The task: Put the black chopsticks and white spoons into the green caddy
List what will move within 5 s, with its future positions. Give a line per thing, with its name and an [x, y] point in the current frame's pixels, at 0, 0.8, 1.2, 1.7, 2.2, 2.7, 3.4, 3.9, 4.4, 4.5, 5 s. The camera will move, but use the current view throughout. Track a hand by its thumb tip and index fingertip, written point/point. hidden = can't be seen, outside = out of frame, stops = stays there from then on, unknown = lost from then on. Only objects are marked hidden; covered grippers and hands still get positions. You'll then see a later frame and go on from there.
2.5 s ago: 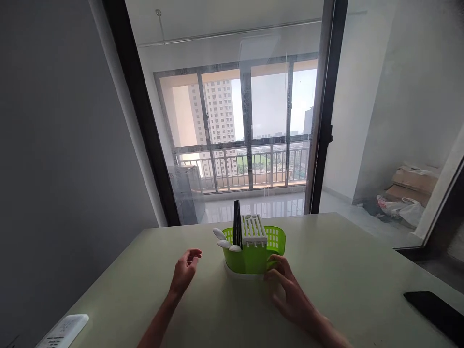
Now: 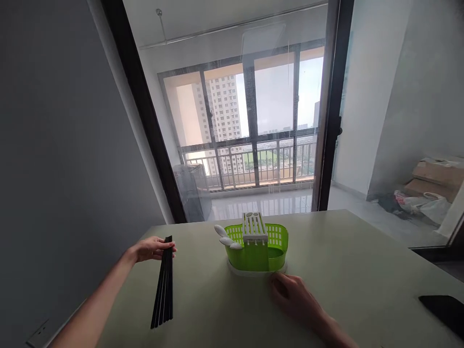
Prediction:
bunch of black chopsticks: [165, 283] [148, 318] [149, 320] [152, 336] stops
bunch of white spoons: [227, 240] [227, 240] [227, 240] [227, 240] [227, 240] [234, 242] [235, 237] [236, 234] [238, 230] stops
left hand: [176, 243]/[174, 247] [179, 281]/[172, 271] [177, 276]/[167, 269] [201, 232]/[199, 232] [235, 240]/[234, 228] [244, 251]/[242, 244] unknown

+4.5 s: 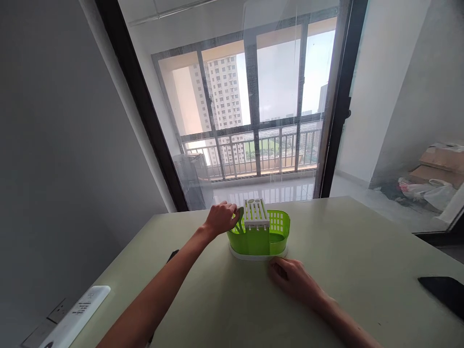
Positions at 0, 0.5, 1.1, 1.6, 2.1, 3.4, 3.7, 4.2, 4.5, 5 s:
bunch of white spoons: [238, 217] [238, 217] [235, 215] [235, 213] [234, 211] [220, 200] [202, 200] [183, 246] [183, 268] [186, 279]
left hand: [239, 212]/[234, 216] [240, 209]/[235, 211] [239, 206]/[234, 209] [239, 199]/[233, 205] [240, 194]/[235, 201] [222, 180]/[215, 191] [204, 181]/[196, 194] [197, 225]/[185, 233] [199, 245]/[187, 251] [202, 260]/[191, 264]

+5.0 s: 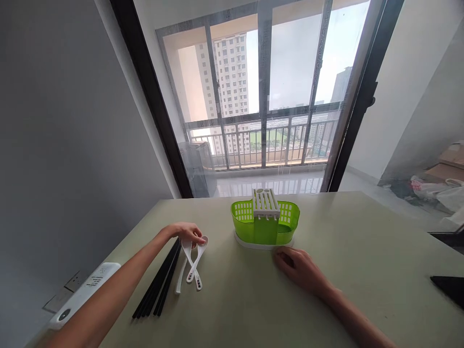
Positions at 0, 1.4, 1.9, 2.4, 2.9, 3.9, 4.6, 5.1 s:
bunch of white spoons: [191, 261] [198, 268] stops
green and white caddy: [265, 221] [265, 221] [265, 221] [262, 219] [213, 209] [192, 208] stops
left hand: [207, 244]/[196, 247] [211, 245]/[208, 238] [249, 198]/[247, 192] [266, 207]/[268, 196] [207, 192]/[213, 189] [231, 227]/[231, 236] [284, 288]/[267, 290] unknown
right hand: [276, 255]/[277, 262] [277, 256]/[277, 262] [277, 255]/[277, 262] [277, 255]/[276, 261] [276, 255]/[275, 261] [275, 254]/[275, 262] [274, 250]/[273, 257] [275, 246]/[274, 253]

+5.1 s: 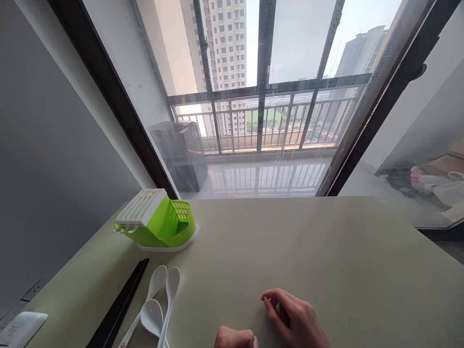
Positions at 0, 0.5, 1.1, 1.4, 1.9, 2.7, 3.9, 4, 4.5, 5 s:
bunch of black chopsticks: [122, 304] [122, 304] [122, 304] [122, 304] [122, 304] [122, 304] [122, 304] [122, 304] [122, 304] [116, 318]
right hand: [265, 301]/[263, 307] [266, 302]/[264, 307] [267, 306]/[266, 311] [266, 307]/[264, 312] [266, 308]/[265, 312] [266, 306]/[265, 311] [271, 292]/[266, 299] [270, 292]/[266, 300] [271, 294]/[266, 301] [270, 296]/[266, 302]

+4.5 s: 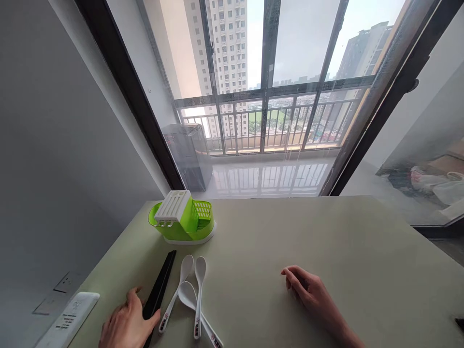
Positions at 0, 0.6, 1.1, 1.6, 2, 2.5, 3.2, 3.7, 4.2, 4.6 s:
bunch of black chopsticks: [156, 295] [154, 297] [155, 291] [154, 288] [157, 290] [257, 298] [264, 291] [265, 293] [265, 313] [265, 313]
left hand: [154, 304]/[139, 291] [150, 308]/[145, 300] [147, 306]/[148, 304] [145, 303]/[151, 297] [163, 293]/[171, 294] [255, 314]/[252, 286] [249, 319]/[254, 291] [249, 322]/[251, 293] [246, 322]/[243, 297] [211, 312]/[200, 292]
right hand: [286, 273]/[282, 280] [286, 274]/[282, 281] [285, 275]/[282, 283] [285, 275]/[281, 282] [285, 275]/[281, 282] [276, 290]/[272, 285] [273, 298]/[265, 289] [274, 297]/[264, 289] [276, 290]/[269, 292] [276, 291]/[270, 294]

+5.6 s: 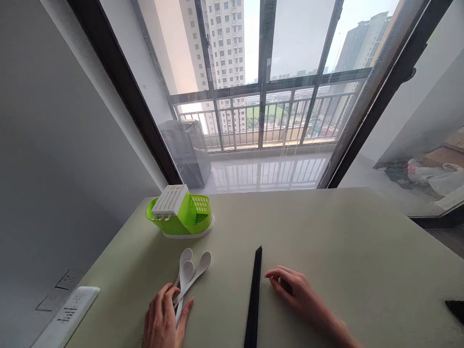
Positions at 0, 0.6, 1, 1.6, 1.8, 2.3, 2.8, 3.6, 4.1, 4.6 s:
bunch of white spoons: [188, 277] [189, 276] [190, 275] [194, 276] [196, 277] [209, 272] [280, 278] [286, 287] [287, 290] [289, 298]
left hand: [189, 300]/[180, 291] [187, 294]/[185, 295] [184, 294]/[185, 293] [190, 297]/[188, 297] [191, 298]/[190, 298] [202, 296]/[203, 300] [270, 299]/[270, 301] [282, 308]/[282, 309] [287, 328]/[286, 309] [283, 333]/[272, 294]
right hand: [271, 279]/[267, 283] [272, 279]/[266, 282] [271, 280]/[266, 282] [272, 280]/[267, 283] [271, 280]/[266, 283] [273, 278]/[267, 280] [288, 264]/[278, 252] [287, 263]/[281, 265] [287, 263]/[279, 264] [300, 253]/[294, 252]

